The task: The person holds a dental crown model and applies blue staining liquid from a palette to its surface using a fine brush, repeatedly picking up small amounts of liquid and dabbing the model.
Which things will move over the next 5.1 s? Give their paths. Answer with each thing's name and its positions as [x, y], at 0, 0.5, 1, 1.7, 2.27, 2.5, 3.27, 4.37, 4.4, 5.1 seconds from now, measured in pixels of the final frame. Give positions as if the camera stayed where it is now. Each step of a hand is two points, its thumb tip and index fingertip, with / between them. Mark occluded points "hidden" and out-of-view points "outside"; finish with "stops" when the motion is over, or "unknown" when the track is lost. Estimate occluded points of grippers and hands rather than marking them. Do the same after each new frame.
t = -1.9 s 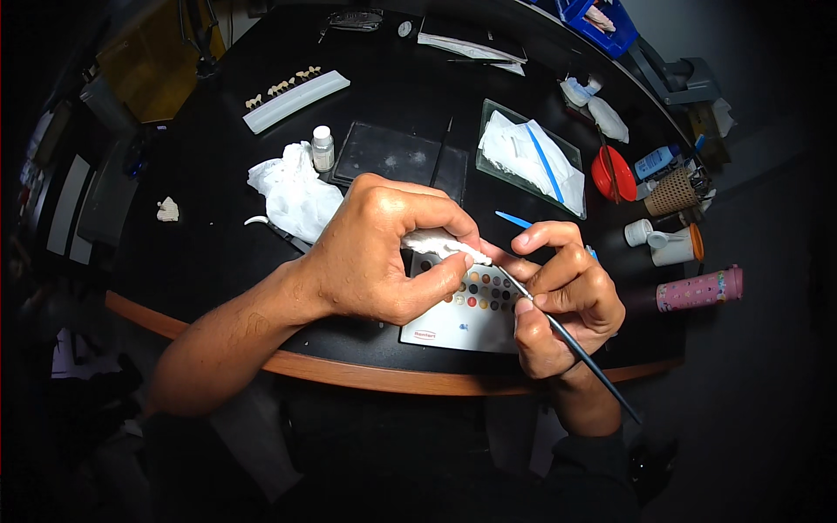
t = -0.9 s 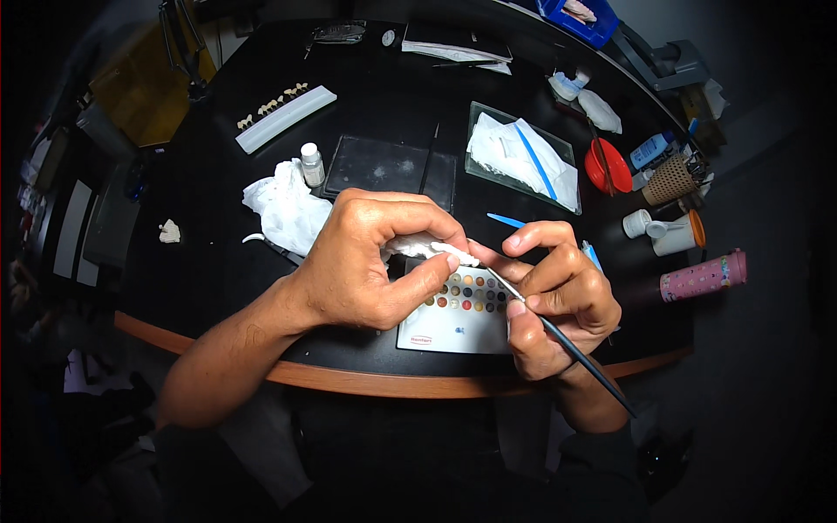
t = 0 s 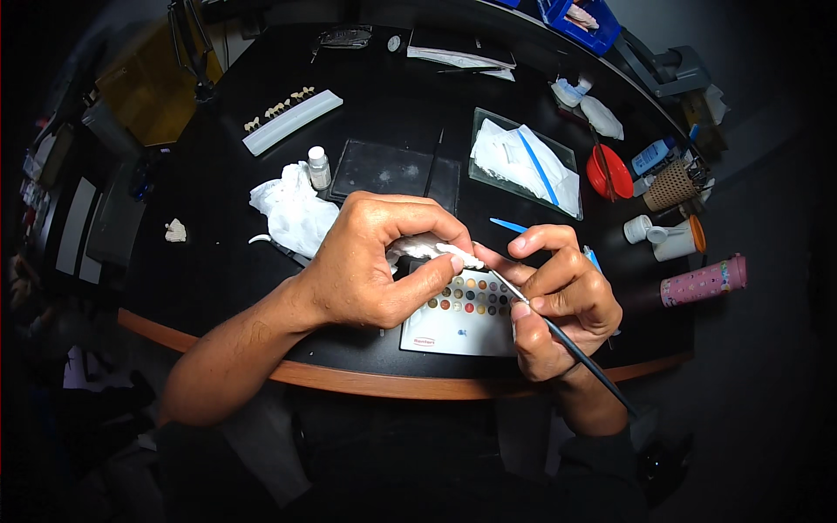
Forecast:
brush with dark blue handle and long silver ferrule: [565, 340] [567, 305] [552, 298] [531, 306] [530, 308] [529, 308] [527, 309] [530, 307] [530, 308] [546, 303]
left hand: [446, 260]/[460, 252] [456, 226]/[467, 237] [451, 211]/[463, 214] [453, 222]/[455, 224] [453, 224]/[452, 226] [453, 224]/[453, 226] [454, 225]/[454, 227] [455, 229]/[452, 228] [455, 229]/[452, 228] [452, 221]/[457, 224]
right hand: [513, 298]/[536, 307] [520, 264]/[543, 257] [511, 257]/[525, 229] [494, 271]/[518, 270] [492, 273]/[514, 277] [492, 275]/[514, 279] [491, 274]/[511, 279] [494, 276]/[514, 277] [494, 276]/[514, 277] [515, 268]/[528, 257]

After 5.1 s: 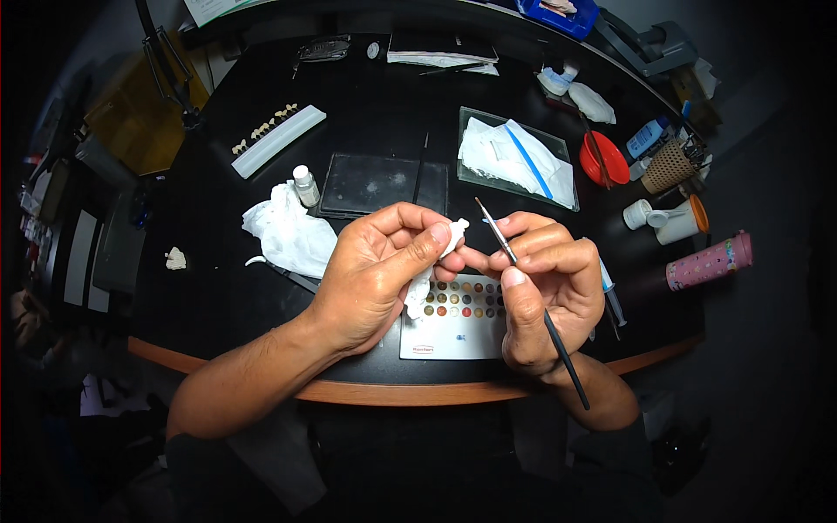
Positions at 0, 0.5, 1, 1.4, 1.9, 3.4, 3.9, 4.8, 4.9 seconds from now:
dental crown on white tissue-wrapped holder: [435, 259] [430, 242] [461, 252] [464, 253] [459, 249] [465, 273] [473, 282] stops
brush with dark blue handle and long silver ferrule: [540, 306] [543, 298] [571, 296] [607, 292] [593, 366] [579, 317] [578, 334] stops
left hand: [439, 229]/[446, 231] [426, 211]/[439, 213] [453, 269]/[458, 254] [451, 264]/[459, 249] [439, 258]/[452, 244] [456, 279]/[460, 267] [465, 291]/[468, 274] stops
right hand: [506, 272]/[518, 259] [508, 262]/[521, 248] [539, 262]/[549, 241] [586, 282]/[595, 260] [561, 355]/[559, 354] [534, 298]/[547, 295] [536, 308]/[552, 312] stops

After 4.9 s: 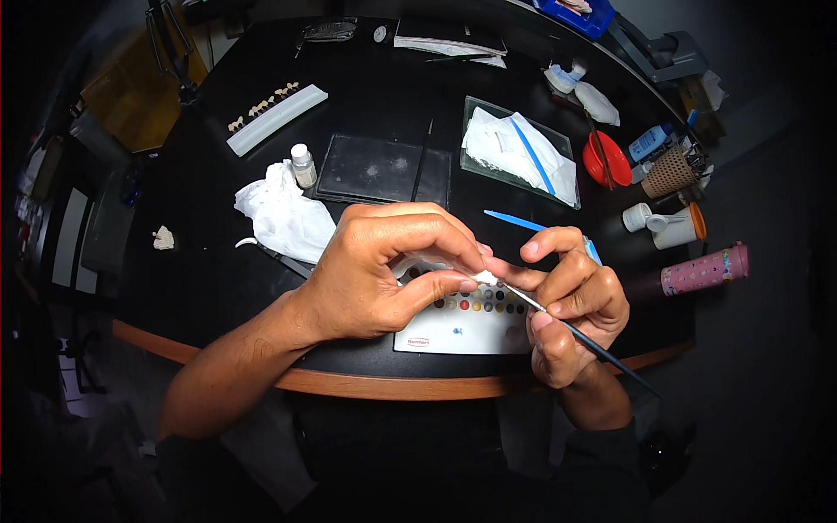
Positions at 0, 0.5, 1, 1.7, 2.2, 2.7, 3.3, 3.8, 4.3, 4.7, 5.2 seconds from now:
dental crown on white tissue-wrapped holder: [473, 275] [471, 272] [471, 273] [466, 272] [467, 271] [465, 270] [467, 270] [470, 275] [464, 273] [442, 266] [448, 267]
brush with dark blue handle and long silver ferrule: [582, 337] [580, 340] [576, 344] [571, 348] [575, 345] [569, 349] [576, 348] [583, 345] [585, 340] [569, 333] [549, 339]
left hand: [467, 284]/[474, 268] [466, 286]/[472, 267] [464, 285]/[471, 267] [471, 285]/[473, 266] [465, 288]/[470, 267] [462, 289]/[470, 267] [461, 290]/[469, 266] [469, 292]/[471, 273] [463, 293]/[466, 273] [459, 277]/[449, 265] [461, 279]/[450, 268]
right hand: [539, 307]/[555, 312] [537, 306]/[550, 313] [531, 312]/[547, 313] [526, 316]/[545, 321] [531, 312]/[547, 314] [525, 318]/[544, 322] [530, 317]/[549, 319] [538, 319]/[553, 322] [542, 311]/[553, 315] [526, 301]/[542, 304] [510, 301]/[530, 308]

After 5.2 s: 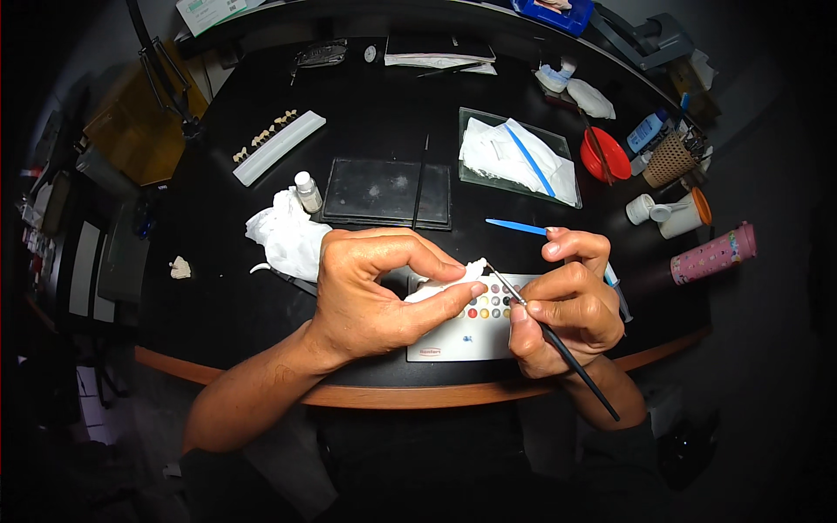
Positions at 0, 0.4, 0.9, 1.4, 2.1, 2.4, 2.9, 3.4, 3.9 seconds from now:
dental crown on white tissue-wrapped holder: [451, 278] [453, 279] [446, 255] [418, 222] [341, 148] [343, 163] stops
brush with dark blue handle and long silver ferrule: [553, 340] [553, 341] [582, 317] [578, 273] [459, 322] [443, 328] [444, 320] [431, 334] [429, 340]
left hand: [465, 288]/[453, 279] [465, 287]/[453, 277] [449, 267]/[439, 264] [429, 232]/[419, 226] [359, 147]/[346, 144] [367, 158]/[355, 148] [379, 164]/[364, 153] [377, 159]/[363, 152] [372, 154]/[358, 154]
right hand: [513, 306]/[532, 311] [513, 306]/[532, 312] [546, 274]/[561, 276] [539, 221]/[539, 218] [426, 298]/[420, 290] [413, 308]/[408, 297] [404, 305]/[401, 292] [392, 309]/[382, 303] [386, 320]/[380, 312]

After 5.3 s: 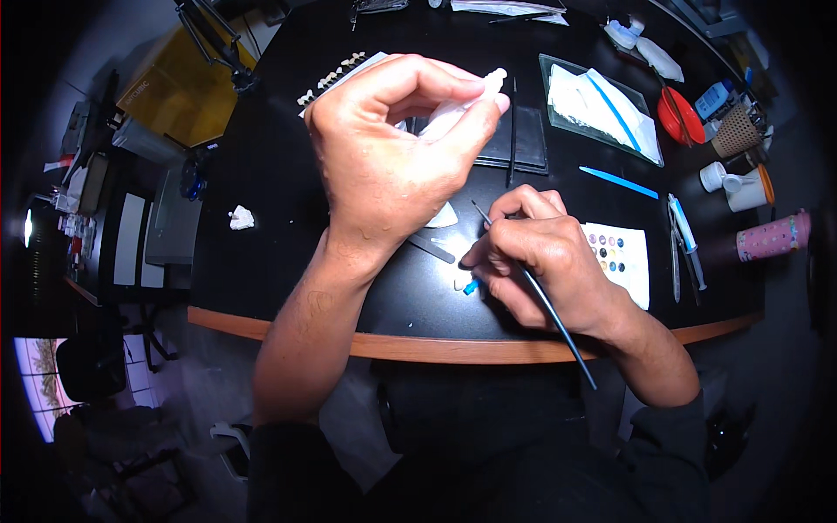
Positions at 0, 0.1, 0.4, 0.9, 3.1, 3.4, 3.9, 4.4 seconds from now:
dental crown on white tissue-wrapped holder: [468, 105] [463, 109] [465, 109] [489, 136] [513, 175] [493, 156] [419, 81] [350, 50]
brush with dark blue handle and long silver ferrule: [539, 293] [532, 299] [511, 310] [674, 233] [672, 232] [624, 233] [620, 209] [468, 128]
tooth shade tab with clear handle: [460, 282] [460, 283] [501, 241] [571, 163] [565, 157] [561, 193] [569, 202] [569, 202]
small blue plastic cap: [471, 286] [472, 289] [478, 302] [488, 323] stops
left hand: [485, 104]/[471, 89] [489, 107]/[475, 90] [482, 111]/[470, 96] [509, 145]/[501, 130] [527, 181]/[517, 168] [519, 161]/[510, 145] [448, 79]/[429, 64] [380, 37]/[358, 34]
right hand: [500, 272]/[505, 270] [495, 281]/[500, 276] [474, 297]/[487, 293] [576, 170]/[624, 180] [586, 162]/[617, 178] [571, 186]/[597, 198] [593, 177]/[592, 170] [496, 96]/[482, 88]

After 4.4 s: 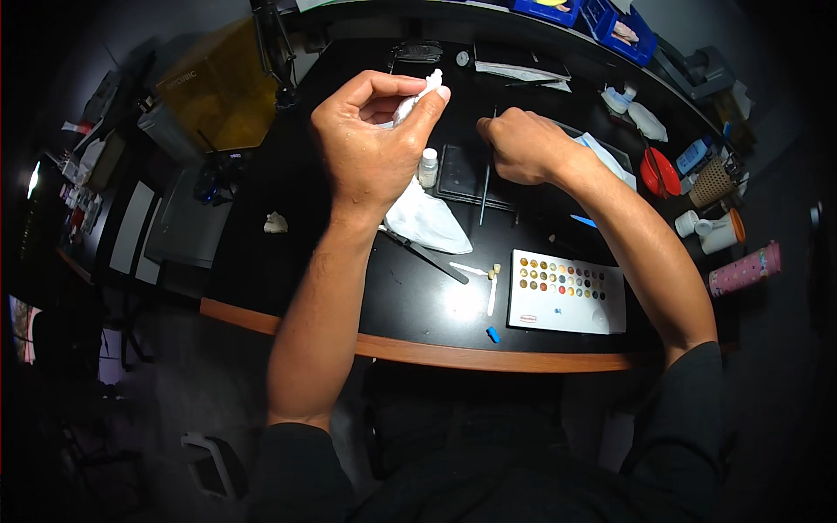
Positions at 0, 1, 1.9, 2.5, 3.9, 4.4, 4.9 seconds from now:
dental crown on white tissue-wrapped holder: [416, 99] [428, 102] [440, 117] [492, 159] [515, 187] stops
brush with dark blue handle and long silver ferrule: [487, 177] [477, 196] [502, 166] stops
thin black fine brush: hidden hidden [517, 195] [672, 286] [668, 279] [659, 291] [663, 284]
left hand: [440, 95]/[425, 88] [455, 94]/[441, 86] [462, 113]/[453, 101] [498, 164]/[497, 149] [508, 194]/[517, 184] stops
right hand: [508, 153]/[496, 145] [491, 149]/[471, 139] [541, 164]/[515, 159] [654, 284]/[662, 276] [639, 282]/[634, 283] [637, 288]/[631, 286] [642, 277]/[636, 286]

